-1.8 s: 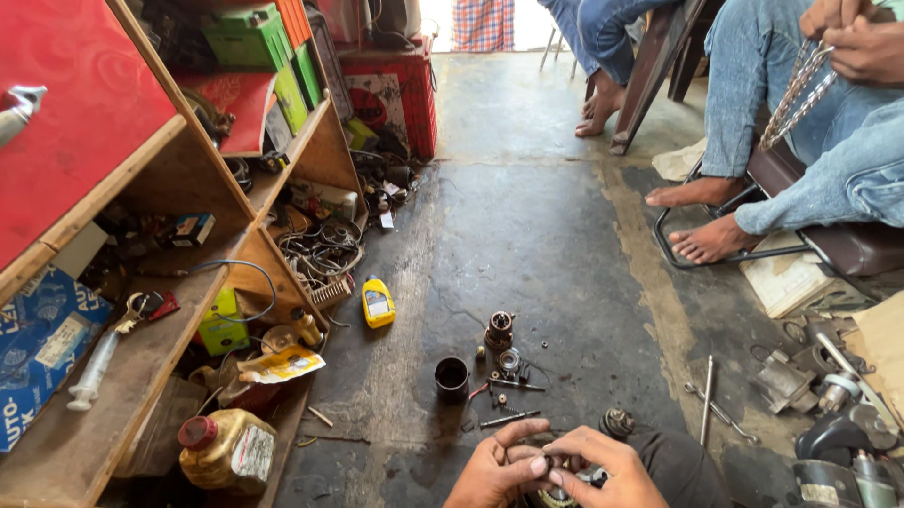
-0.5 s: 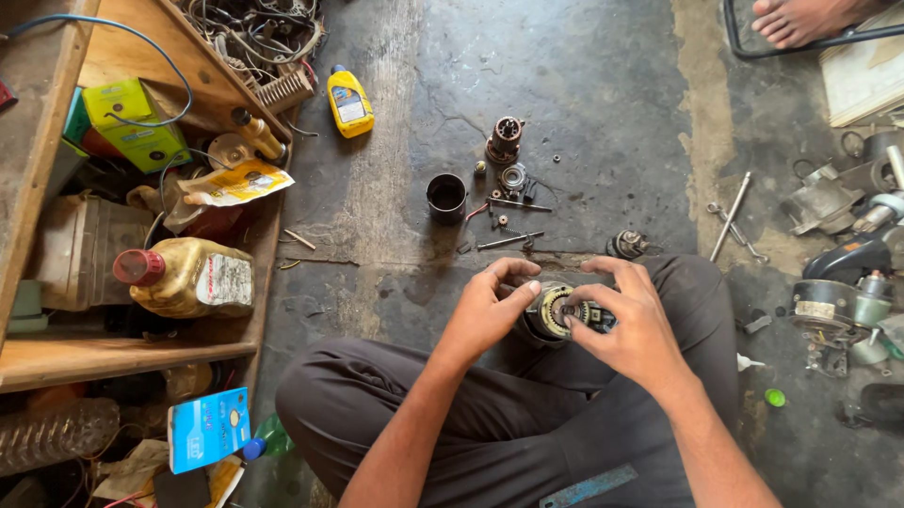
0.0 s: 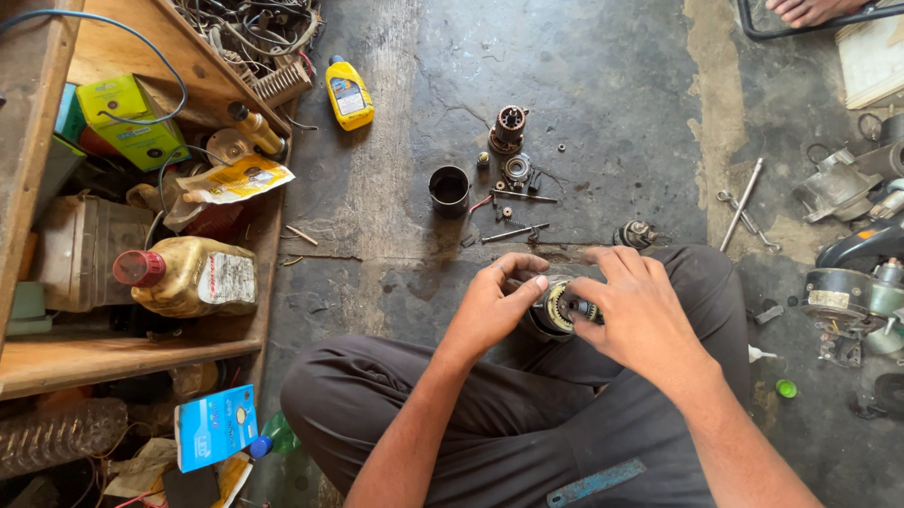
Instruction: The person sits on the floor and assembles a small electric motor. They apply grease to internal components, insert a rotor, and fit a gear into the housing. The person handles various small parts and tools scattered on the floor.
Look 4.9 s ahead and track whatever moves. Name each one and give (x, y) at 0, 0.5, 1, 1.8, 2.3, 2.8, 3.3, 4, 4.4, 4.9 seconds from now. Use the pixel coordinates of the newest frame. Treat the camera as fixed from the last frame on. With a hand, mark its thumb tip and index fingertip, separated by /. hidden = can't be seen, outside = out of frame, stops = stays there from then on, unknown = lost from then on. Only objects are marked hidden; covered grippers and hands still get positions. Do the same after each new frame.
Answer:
yellow and white grease pouch: (237, 179) (237, 179) (237, 179) (237, 179) (237, 179) (237, 179) (237, 179) (229, 174) (266, 163) (581, 263)
small amber bottle with black cap: (257, 130) (257, 130) (257, 130) (257, 130) (257, 130) (257, 130) (257, 130) (326, 155) (340, 151) (340, 151)
motor housing with ring gear: (557, 308) (566, 308) (573, 306) (573, 305) (581, 310) (565, 317) stops
left hand: (544, 283)/(545, 269) (545, 283)/(547, 269) (561, 323)/(560, 268) (573, 340)/(571, 273) (584, 349)/(568, 274) (529, 310)/(530, 263) (391, 213)/(395, 207) (241, 183)/(258, 204) (252, 168)/(261, 169) (554, 263)/(543, 268)
right hand: (578, 319)/(575, 288) (606, 337)/(583, 302) (612, 340)/(582, 298) (609, 347)/(583, 301) (687, 346)/(740, 285) (704, 313)/(711, 306) (656, 306)/(661, 300) (647, 310)/(648, 296) (651, 303)/(652, 292) (632, 308)/(656, 270)

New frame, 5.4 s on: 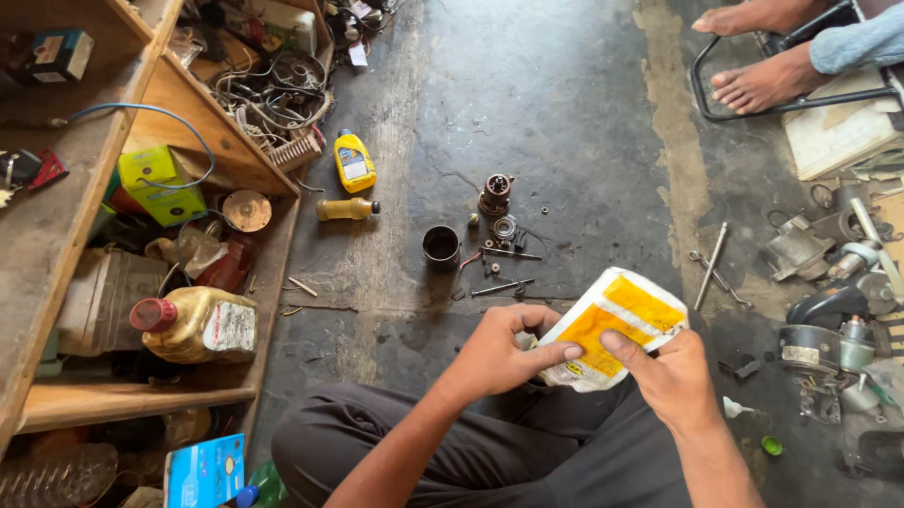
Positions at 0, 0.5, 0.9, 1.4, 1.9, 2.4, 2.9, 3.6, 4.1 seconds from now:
yellow and white grease pouch: (610, 329) (602, 311) (604, 311) (606, 319) (606, 336) (606, 330) (600, 334) (591, 353) (616, 360)
left hand: (576, 352)/(570, 329) (567, 335)/(562, 321) (571, 333)/(566, 312) (570, 339)/(562, 323) (566, 337)/(562, 318) (565, 341)/(563, 317) (563, 341)/(558, 321) (559, 352)/(552, 334) (583, 356)/(574, 337)
right hand: (616, 338)/(613, 312) (595, 342)/(589, 320) (588, 342)/(589, 318) (581, 343)/(585, 311) (581, 344)/(590, 316) (579, 347)/(585, 321) (579, 347)/(584, 320) (571, 354)/(576, 340) (593, 353)/(596, 339)

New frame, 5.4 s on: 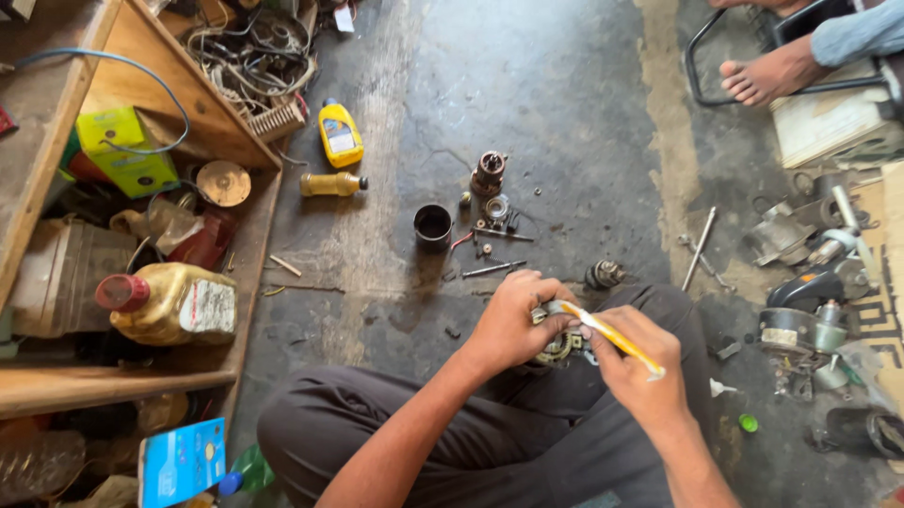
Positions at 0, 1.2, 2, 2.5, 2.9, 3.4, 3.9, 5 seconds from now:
yellow and white grease pouch: (610, 333) (611, 334) (597, 338) (610, 336) (420, 244) (386, 303) (374, 290) (374, 290)
left hand: (576, 323)/(569, 309) (569, 326)/(565, 307) (567, 328)/(566, 309) (570, 331)/(565, 312) (383, 256)/(373, 243) (365, 262)/(346, 246) (418, 258)/(398, 238) (416, 254)/(393, 231)
right hand: (588, 326)/(590, 314) (588, 330)/(593, 319) (588, 332)/(588, 319) (588, 332)/(591, 318) (633, 275)/(632, 263) (504, 261)/(494, 248) (490, 260)/(488, 248) (510, 236)/(495, 217)

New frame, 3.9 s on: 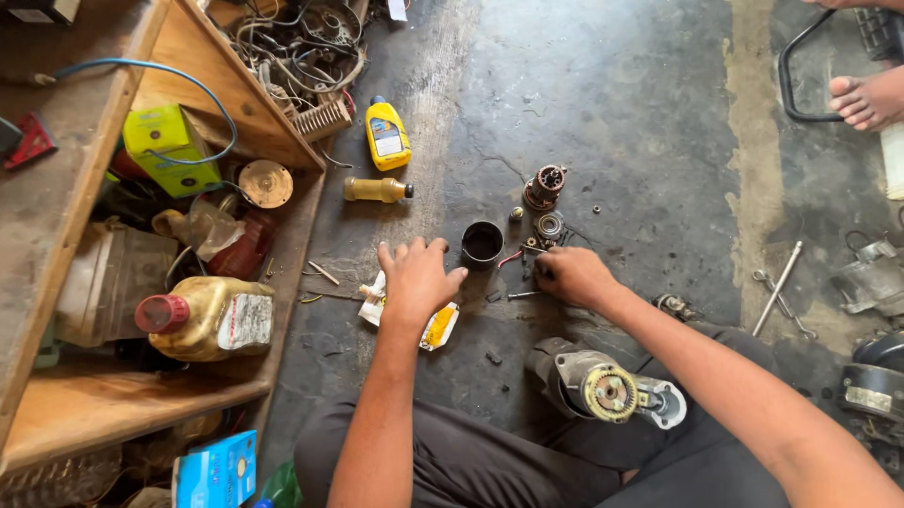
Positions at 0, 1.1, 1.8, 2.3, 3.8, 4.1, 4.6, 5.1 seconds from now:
small metal planet gear: hidden hidden hidden (592, 265) (656, 411) (650, 408) (652, 410) (650, 419)
small metal planet gear: (531, 243) hidden hidden hidden (514, 293) (517, 296) hidden hidden
left hand: (463, 273)/(443, 248) (462, 269)/(438, 240) (465, 272)/(447, 242) (522, 251)/(531, 265) (524, 270)/(531, 264) (527, 275)/(535, 267) (545, 298)/(552, 285) (563, 308)/(570, 296)
right hand: (539, 277)/(538, 263) (564, 253)/(549, 231) (558, 259)/(555, 257) (571, 275)/(564, 257) (638, 413)/(640, 384) (639, 411)/(632, 382) (640, 408)/(635, 389) (658, 452)/(643, 408)

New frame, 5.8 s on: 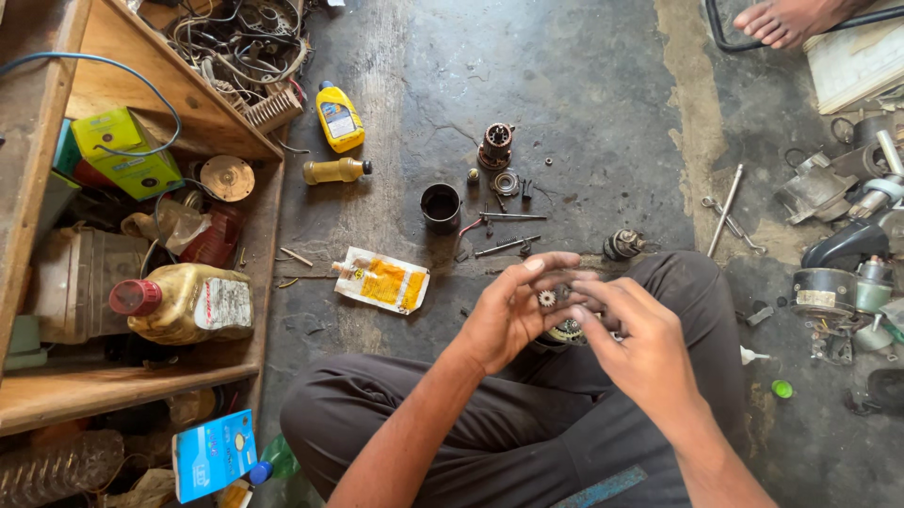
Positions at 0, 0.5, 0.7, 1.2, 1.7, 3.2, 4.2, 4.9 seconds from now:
small metal planet gear: (562, 294) (557, 304) (557, 307) (564, 306) (569, 318) (563, 315) hidden hidden
small metal planet gear: (547, 298) (542, 302) (543, 301) (545, 301) (495, 273) (501, 278) (560, 306) (548, 316)
left hand: (535, 263)/(575, 259) (529, 257)/(574, 258) (522, 251)/(573, 258) (510, 251)/(571, 252) (468, 244)/(509, 232) (492, 248)/(521, 236) (497, 255)/(546, 236) (431, 235)/(463, 217)
right hand: (575, 313)/(577, 283) (564, 323)/(570, 306) (560, 326)/(567, 311) (569, 320)/(575, 308) (568, 320)/(575, 312) (580, 338)/(575, 312) (561, 313)/(566, 287) (546, 329)/(548, 311)

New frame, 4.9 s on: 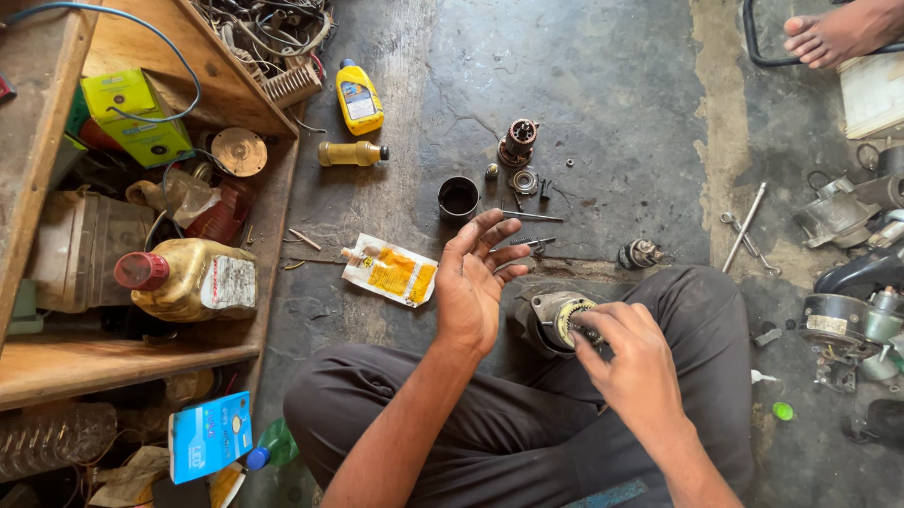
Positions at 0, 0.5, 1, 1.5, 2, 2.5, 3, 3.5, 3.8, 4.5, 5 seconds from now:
round metal cover plate: (524, 182) (524, 182) (524, 182) (524, 182) (528, 183) (611, 199) (580, 319) (576, 315) (572, 313) stops
left hand: (466, 230)/(498, 213) (464, 228)/(494, 211) (449, 212)/(482, 209) (507, 411)/(498, 394) (513, 397)/(491, 372) (518, 340)/(511, 316) (584, 348)/(557, 299) (572, 351)/(553, 293) (567, 349)/(551, 292) (568, 348)/(553, 294) (563, 352)/(534, 280)
right hand: (575, 336)/(579, 318) (593, 360)/(582, 331) (710, 307)/(759, 279) (677, 289)/(692, 284) (531, 190)/(524, 184) (627, 210)/(625, 203) (599, 314)/(597, 313) (597, 310)/(589, 303) (591, 311)/(588, 298) (587, 315)/(586, 299) (677, 305)/(667, 340)

